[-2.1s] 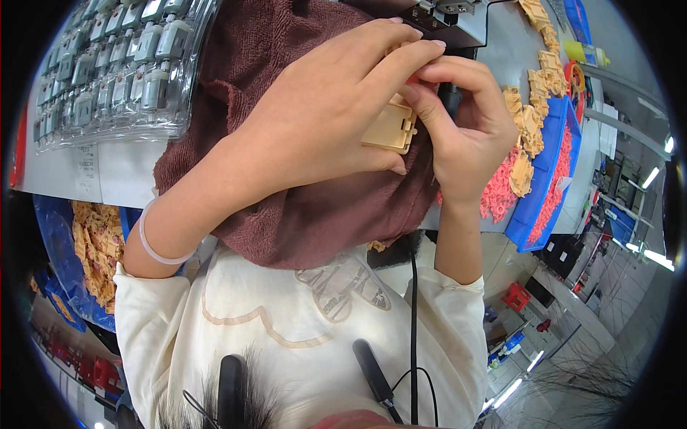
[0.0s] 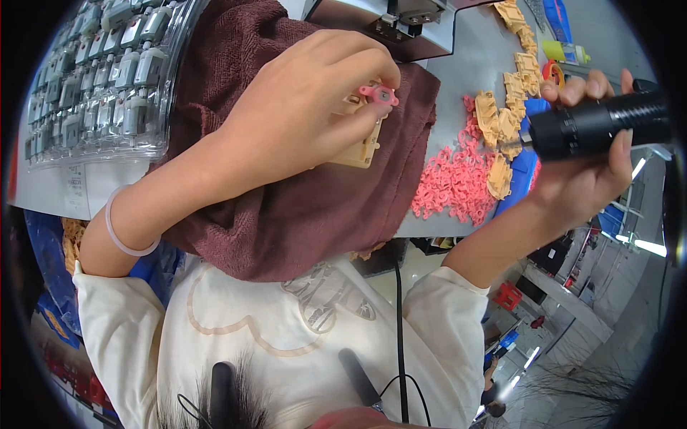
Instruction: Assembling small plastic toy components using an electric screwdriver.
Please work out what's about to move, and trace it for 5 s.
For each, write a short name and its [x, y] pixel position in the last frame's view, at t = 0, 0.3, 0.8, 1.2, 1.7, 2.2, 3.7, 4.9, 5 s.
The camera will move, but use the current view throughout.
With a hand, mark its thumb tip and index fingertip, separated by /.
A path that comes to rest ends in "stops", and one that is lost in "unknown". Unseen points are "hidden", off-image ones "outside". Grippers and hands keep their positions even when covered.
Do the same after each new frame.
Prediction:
black electric screwdriver: [612, 123] [577, 41] [560, 25] [565, 26] [535, 3] [542, 24] [554, 113] [561, 149] [564, 152]
tan plastic toy chassis: [360, 134] [377, 131] [388, 135] [390, 138] [390, 139] [391, 137] [382, 138] [386, 142] [385, 143]
small pink plastic bracket: [380, 95] [397, 99] [411, 112] [412, 113] [413, 115] [415, 110] [405, 107] stops
left hand: [368, 103]/[384, 80] [386, 107]/[397, 87] [399, 118]/[410, 94] [398, 121]/[413, 97] [397, 121]/[411, 97] [404, 115]/[415, 95] [405, 106]/[420, 77] [397, 93]/[424, 74] [394, 94]/[421, 72]
right hand: [614, 139]/[601, 70] [600, 27]/[586, 7] [596, 21]/[583, 13] [594, 18]/[574, 3] unknown

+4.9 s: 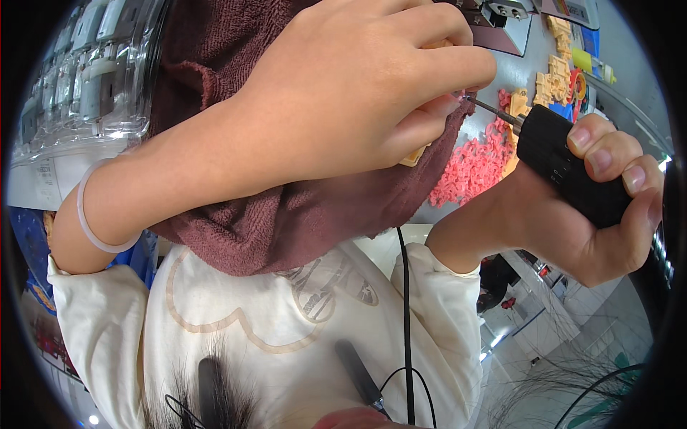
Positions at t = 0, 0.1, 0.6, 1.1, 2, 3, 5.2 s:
black electric screwdriver: [599, 191] [598, 191] [583, 187] [587, 172] [639, 96] [621, 57] [611, 174]
tan plastic toy chassis: [421, 131] [419, 132] [408, 137] [406, 134] [419, 141] [416, 134] hidden
small pink plastic bracket: [457, 97] [457, 96] [445, 97] [439, 88] [452, 109] [447, 98] hidden
left hand: [442, 74]/[485, 64] [438, 74]/[482, 61] [422, 82]/[459, 51] [452, 98]/[487, 75] [429, 110]/[460, 99] [428, 103]/[455, 90] unknown
right hand: [644, 225]/[631, 188] [644, 221]/[631, 186] [632, 216]/[620, 183] [644, 199]/[628, 168] unknown

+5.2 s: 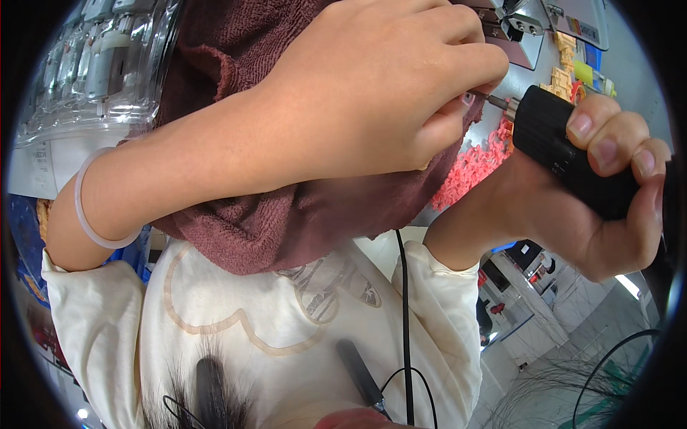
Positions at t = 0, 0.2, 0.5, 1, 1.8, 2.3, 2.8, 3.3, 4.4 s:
black electric screwdriver: [603, 180] [602, 178] [609, 182] [601, 245] [516, 93] [526, 87] stops
tan plastic toy chassis: hidden [428, 162] [436, 160] [412, 139] hidden hidden hidden hidden hidden
tan plastic toy chassis: hidden hidden hidden hidden hidden [555, 25] [563, 46] [443, 77] [403, 105]
right hand: [648, 216]/[636, 173] [647, 211]/[635, 175] [648, 203]/[633, 156] [620, 244]/[651, 206] [461, 80]/[520, 66] [570, 33]/[572, 34] [554, 37]/[576, 45] [445, 94]/[502, 51] [446, 162]/[481, 141]

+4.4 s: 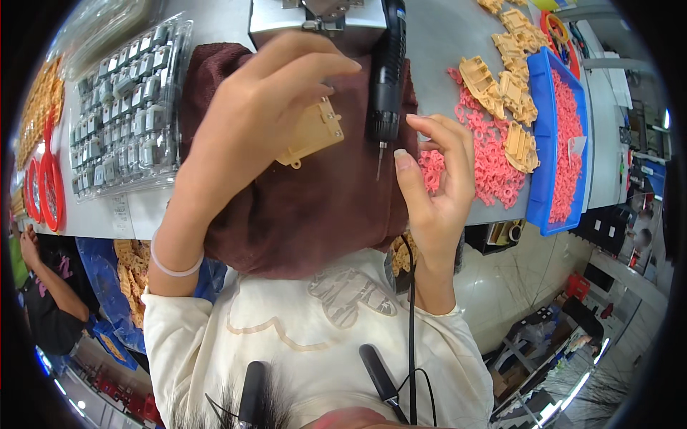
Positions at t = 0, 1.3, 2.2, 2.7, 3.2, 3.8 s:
tan plastic toy chassis: [307, 129] [303, 118] [310, 125] [314, 128] [313, 127] [321, 131]
small pink plastic bracket: hidden hidden [408, 79] [323, 99] [328, 92] [331, 91]
left hand: [318, 87]/[347, 65] [305, 155]/[321, 69] [310, 170]/[331, 67] [330, 166]/[328, 54] [329, 165]/[330, 59] [324, 104]/[331, 75]
right hand: [396, 156]/[409, 120] [487, 134]/[489, 126] [426, 88]/[417, 74] [327, 110]/[332, 92] [323, 114]/[335, 88] [388, 97]/[425, 65]

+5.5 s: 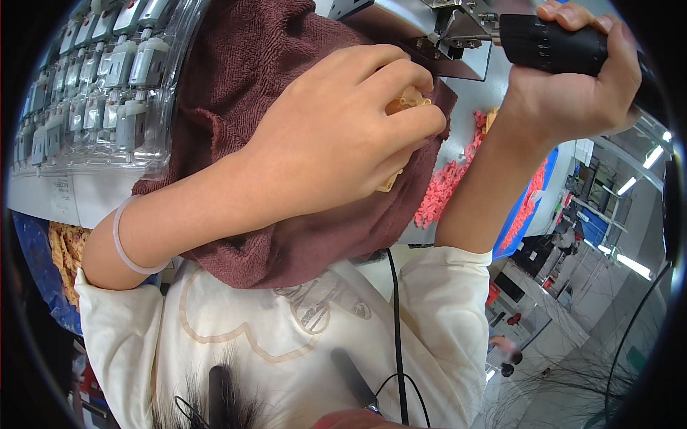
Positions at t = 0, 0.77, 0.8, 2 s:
black electric screwdriver: [585, 51] [574, 53] [571, 51] [567, 162]
tan plastic toy chassis: [399, 134] [402, 124] [401, 125] [392, 161]
right hand: [622, 65]/[601, 27] [613, 54]/[597, 23] [611, 48]/[596, 19] [610, 161]/[591, 133]

